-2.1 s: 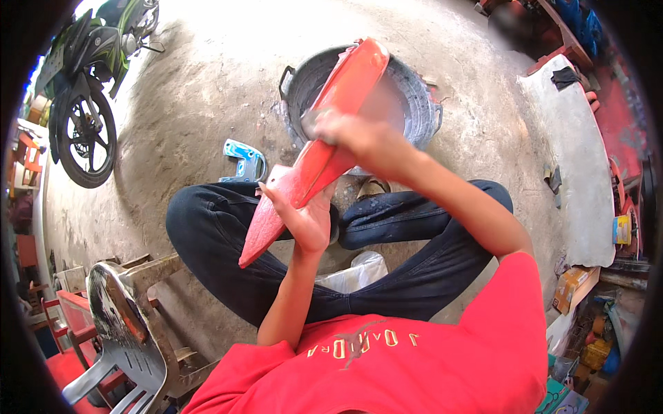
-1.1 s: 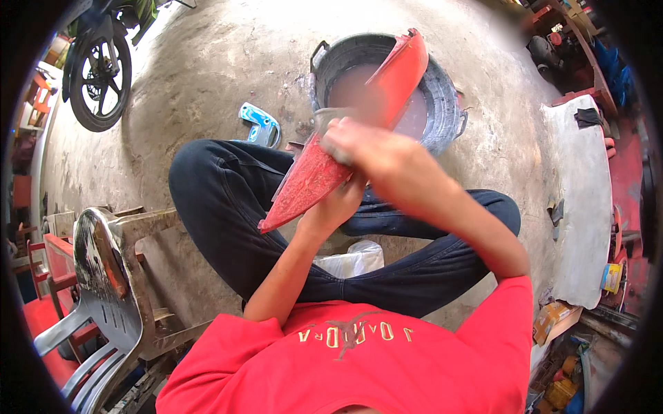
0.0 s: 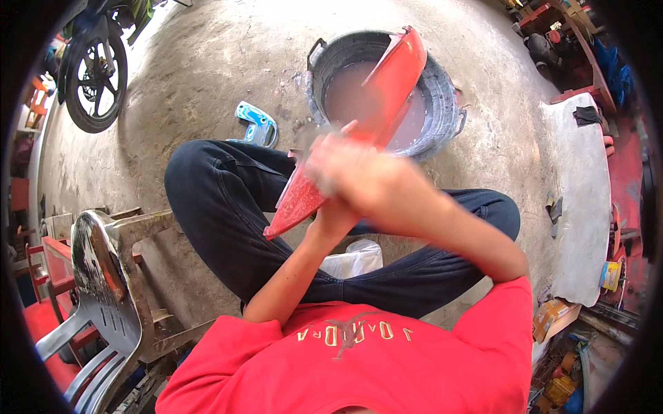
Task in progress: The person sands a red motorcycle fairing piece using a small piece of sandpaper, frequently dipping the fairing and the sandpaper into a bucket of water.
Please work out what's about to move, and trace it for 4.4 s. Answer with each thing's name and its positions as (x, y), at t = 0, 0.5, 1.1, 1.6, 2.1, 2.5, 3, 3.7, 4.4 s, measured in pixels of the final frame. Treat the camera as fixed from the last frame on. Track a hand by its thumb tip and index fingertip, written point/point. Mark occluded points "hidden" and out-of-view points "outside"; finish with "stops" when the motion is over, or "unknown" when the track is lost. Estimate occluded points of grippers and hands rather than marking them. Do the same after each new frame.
red motorcycle fairing: (357, 135) (360, 134) (360, 133) (365, 137) (373, 128) (371, 121) stops
small gray sandpaper piece: (311, 147) (289, 184) (332, 130) (294, 178) (349, 107) (346, 112) (325, 138) (359, 100) (332, 129)
left hand: (376, 169)/(353, 136) (366, 162)/(353, 135) (353, 165)/(347, 132) (369, 168)/(353, 132) (343, 157)/(363, 123) (301, 133)/(352, 118) (309, 139)/(342, 135) (302, 128)/(337, 114) (298, 125)/(328, 113)
right hand: (334, 219)/(308, 192) (335, 221)/(313, 192) (340, 189)/(322, 163) (341, 199)/(318, 174) (384, 144)/(361, 120) (369, 165)/(343, 128) (358, 164)/(335, 140) (371, 143)/(351, 116) (354, 164)/(333, 139)

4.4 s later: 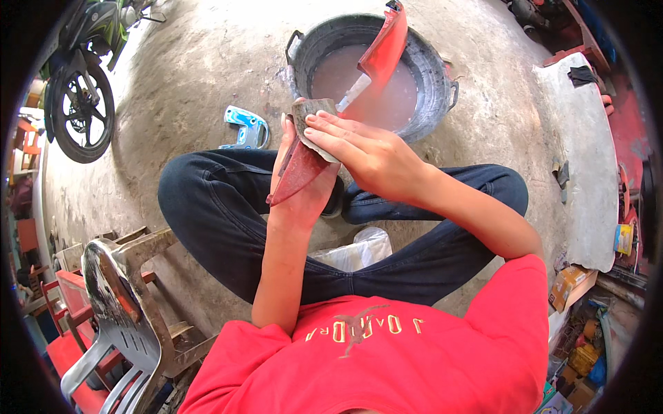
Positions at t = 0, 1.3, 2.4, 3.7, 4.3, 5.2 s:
red motorcycle fairing: (354, 109) (345, 110) (340, 112) (336, 115) stops
small gray sandpaper piece: (315, 122) (331, 91) (302, 149) (343, 81) hidden hidden
left hand: (280, 123)/(309, 107) (273, 138)/(286, 126) (259, 140)/(273, 126) (262, 144)/(275, 131) (262, 138)/(272, 130) (252, 144)/(264, 133)
right hand: (344, 155)/(317, 132) (346, 131)/(323, 112) (334, 156)/(309, 140) (347, 129)/(327, 105) (404, 73)/(404, 73) (364, 123)/(363, 113)

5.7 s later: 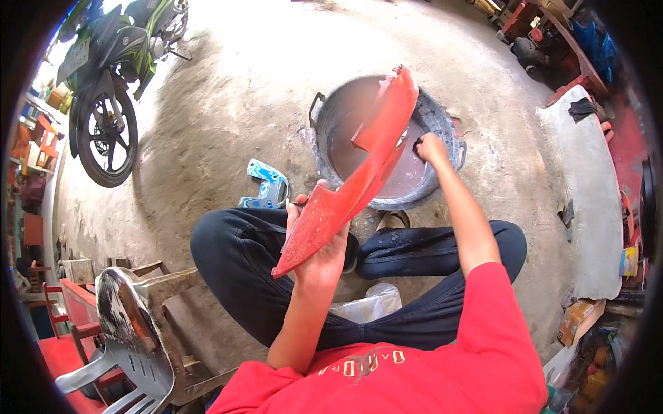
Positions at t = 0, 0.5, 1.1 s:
small gray sandpaper piece: (418, 148) (343, 164) (358, 155)
right hand: (418, 145)/(421, 143) (363, 192)/(343, 174) (364, 191)/(353, 171)

